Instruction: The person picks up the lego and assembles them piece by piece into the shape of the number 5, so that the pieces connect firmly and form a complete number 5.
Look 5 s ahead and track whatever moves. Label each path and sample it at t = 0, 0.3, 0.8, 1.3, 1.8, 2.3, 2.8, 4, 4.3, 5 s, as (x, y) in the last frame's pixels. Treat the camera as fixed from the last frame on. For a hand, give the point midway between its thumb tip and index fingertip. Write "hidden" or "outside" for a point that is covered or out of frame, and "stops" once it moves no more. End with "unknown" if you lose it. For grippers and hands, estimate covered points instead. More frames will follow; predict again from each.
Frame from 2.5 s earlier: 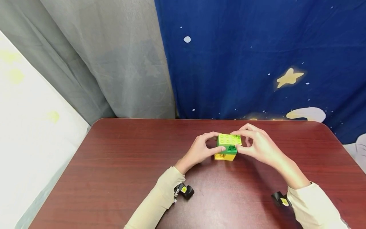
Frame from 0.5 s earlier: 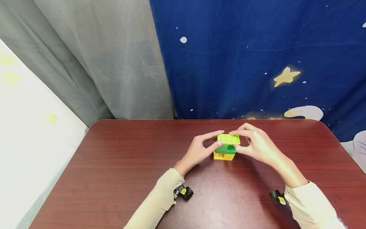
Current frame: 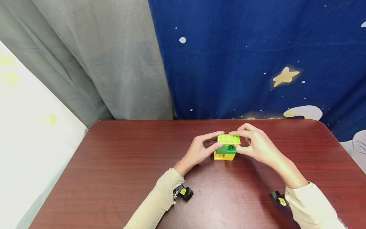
right hand: (230, 141) (230, 141) (231, 142) (230, 142) (231, 142) (232, 141) (236, 148) (238, 152) (235, 151) (235, 149)

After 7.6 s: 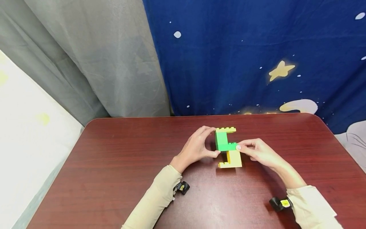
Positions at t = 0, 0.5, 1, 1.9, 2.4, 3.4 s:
lime green flat lego plate: (226, 130) (226, 132) (222, 133) (221, 136) (221, 137) (221, 139)
left hand: (215, 142) (215, 143) (213, 144) (212, 147) stops
right hand: (233, 150) (233, 151) (230, 154) (229, 165) stops

